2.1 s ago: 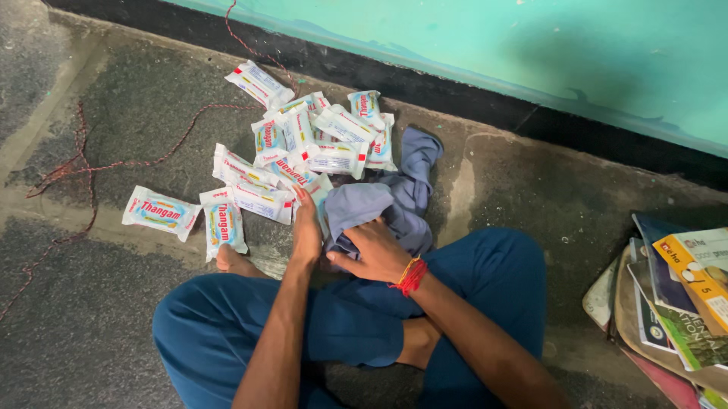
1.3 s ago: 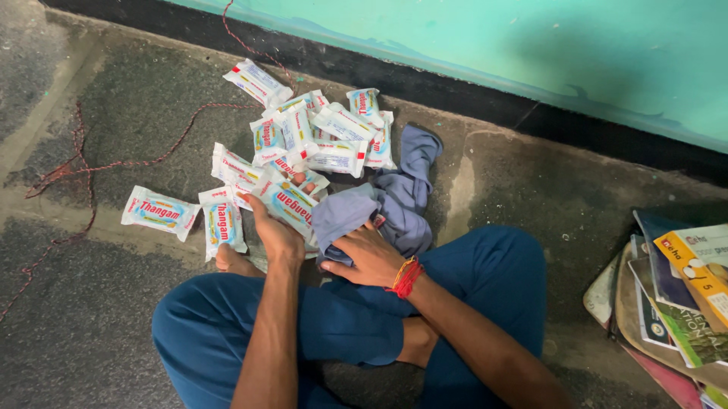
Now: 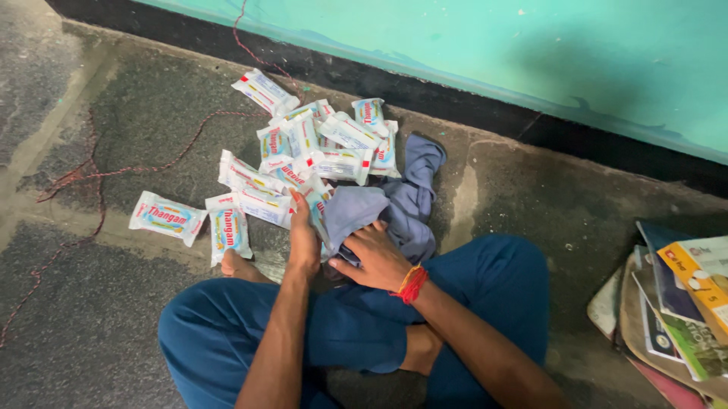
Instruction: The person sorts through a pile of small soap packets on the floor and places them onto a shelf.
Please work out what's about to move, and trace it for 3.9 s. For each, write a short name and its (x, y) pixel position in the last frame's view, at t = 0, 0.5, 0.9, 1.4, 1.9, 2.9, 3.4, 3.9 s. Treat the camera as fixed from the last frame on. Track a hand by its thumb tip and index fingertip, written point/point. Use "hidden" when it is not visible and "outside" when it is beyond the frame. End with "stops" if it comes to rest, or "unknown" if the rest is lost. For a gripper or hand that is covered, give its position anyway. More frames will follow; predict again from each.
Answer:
white Thangam soap packet: (317, 209) (298, 208) (300, 203) (327, 203) (326, 205) (328, 217) (314, 213) (306, 208)
left hand: (292, 193)/(326, 186) (260, 200)/(287, 177) (274, 197)/(296, 177) (317, 196)/(329, 183) (310, 195)/(341, 186) (316, 198)/(338, 196) (289, 196)/(318, 185) (265, 201)/(295, 178)
right hand: (333, 265)/(339, 241) (333, 273)/(336, 246) (334, 273)/(337, 245) (340, 266)/(341, 232) (342, 261)/(343, 224) (342, 258)/(345, 237) (340, 262)/(335, 230) (341, 251)/(338, 232)

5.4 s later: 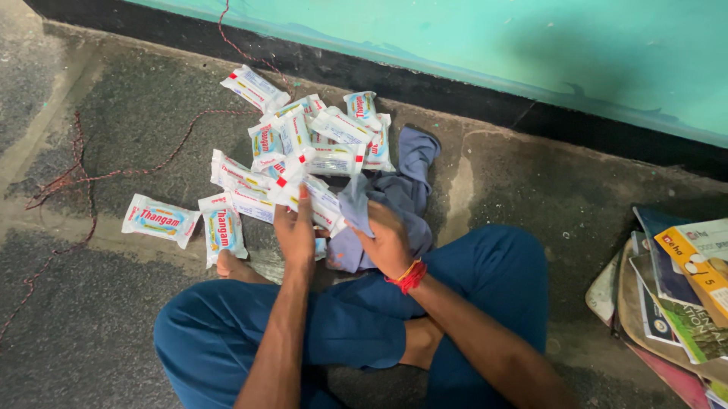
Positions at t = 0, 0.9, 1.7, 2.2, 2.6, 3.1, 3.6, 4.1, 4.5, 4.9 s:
white Thangam soap packet: (314, 200) (337, 206) (330, 229) (313, 235) (304, 223) (343, 222) (338, 219) (341, 219) stops
left hand: (304, 191)/(306, 189) (331, 202)/(339, 205) (315, 198)/(328, 212) (294, 205)/(302, 202) (282, 204)/(299, 201) (336, 201)/(333, 191) (319, 199)/(329, 192) (324, 200)/(323, 187) (319, 201)/(334, 194) (325, 202)/(341, 198)
right hand: (353, 225)/(352, 212) (342, 243)/(352, 195) (341, 240)/(341, 226) (337, 250)/(330, 238) (335, 246)/(331, 231) (343, 252)/(344, 206) (355, 218)/(351, 197) (348, 225)/(354, 196) (343, 227)/(354, 193) (348, 225)/(361, 201)

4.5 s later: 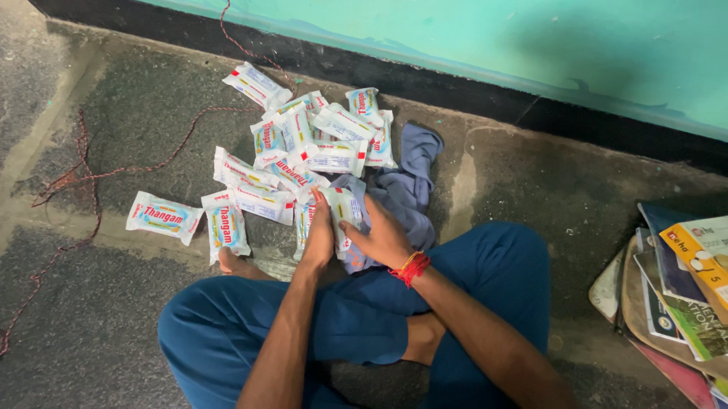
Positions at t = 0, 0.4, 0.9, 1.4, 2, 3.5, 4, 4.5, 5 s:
white Thangam soap packet: (342, 214) (345, 214) (345, 217) (344, 211) (343, 210) (325, 198) (311, 200) (311, 206) (325, 216)
left hand: (319, 199)/(335, 192) (326, 200)/(341, 196) (336, 211)/(344, 206) (352, 214)/(344, 202) (351, 219)/(338, 197) (333, 204)/(313, 188) (317, 200)/(305, 192) (304, 201)/(285, 193) (323, 204)/(320, 198)
right hand: (343, 225)/(354, 191) (348, 223)/(361, 198) (359, 217)/(359, 197) (364, 211)/(364, 197) (366, 209)/(363, 197) (360, 218)/(355, 202) (346, 231)/(340, 224) (347, 227)/(342, 210) (345, 236)/(344, 214)

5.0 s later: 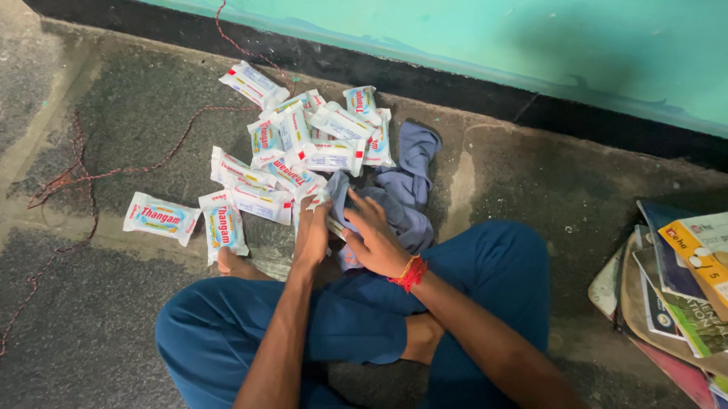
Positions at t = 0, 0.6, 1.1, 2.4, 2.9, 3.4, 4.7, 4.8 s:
white Thangam soap packet: (325, 214) (306, 206) (307, 205) (280, 225) (346, 242) outside outside outside
left hand: (324, 202)/(321, 196) (281, 191)/(297, 187) (279, 191)/(288, 185) (226, 219)/(247, 192) (291, 195)/(323, 208) outside outside outside
right hand: (345, 233)/(344, 212) (339, 234)/(339, 215) (354, 223)/(349, 211) (354, 225)/(346, 221) (378, 276)/(359, 226) (525, 101)/(567, 0) outside outside

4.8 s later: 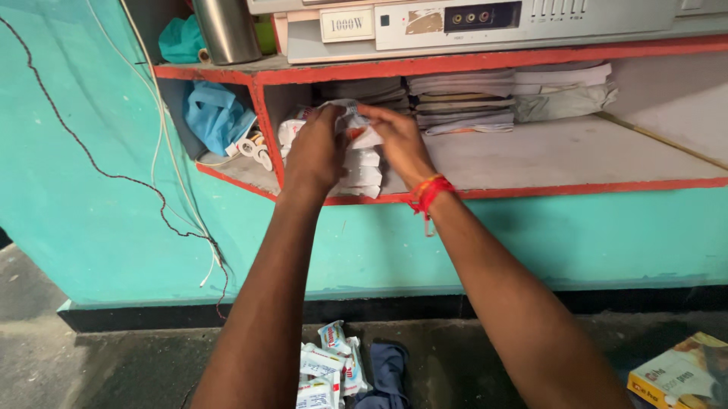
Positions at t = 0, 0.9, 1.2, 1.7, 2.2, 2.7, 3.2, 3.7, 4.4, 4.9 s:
blue-grey cloth: (386, 377) (386, 377) (386, 377) (342, 373) (348, 374) (348, 373) (350, 367) (341, 377) (342, 377) (347, 369)
white Thangam soap packet: outside outside outside (255, 389) (253, 379) (243, 380) (265, 389) (239, 378) (240, 372) (254, 376)
left hand: (348, 132)/(341, 107) (236, 398)/(230, 386) (269, 399)/(256, 407) outside (307, 396)/(292, 396) (304, 385)/(309, 383) (296, 385)/(317, 382) (274, 385)/(296, 374) (268, 385)/(297, 372) (299, 386)/(318, 397)
right hand: (375, 121)/(360, 109) (311, 254)/(306, 245) (276, 329)/(274, 310) outside/(319, 386) (352, 352)/(352, 350) (348, 360)/(345, 358) (321, 396)/(320, 387) outside outside outside/(317, 384)

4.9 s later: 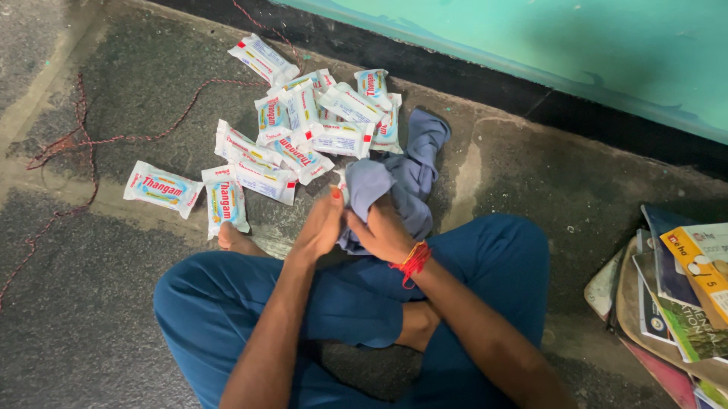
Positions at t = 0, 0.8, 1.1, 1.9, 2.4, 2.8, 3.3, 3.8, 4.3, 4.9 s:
blue-grey cloth: (394, 184) (393, 186) (392, 186) (387, 196) (388, 191) (386, 190) (380, 199) (385, 192) (389, 185) (395, 191)
white Thangam soap packet: (342, 189) (333, 194) (339, 183) (309, 182) (336, 175) (328, 179) (295, 187) (334, 176) (337, 180) (333, 188)
left hand: (337, 188)/(349, 200) (318, 178)/(326, 166) (341, 193)/(348, 184) (286, 178)/(298, 166) (326, 184)/(336, 180) (297, 178)/(325, 169) (252, 183)/(288, 161) (312, 180)/(332, 172) (326, 190)/(328, 172) (307, 185)/(309, 169)
right hand: (350, 217)/(354, 190) (347, 210)/(348, 194) (350, 212)/(346, 193) (336, 237)/(330, 219) (342, 227)/(342, 211) (335, 230)/(337, 222) (330, 254)/(323, 242) (329, 242)/(333, 215) (339, 235)/(342, 215) (345, 219)/(351, 207)

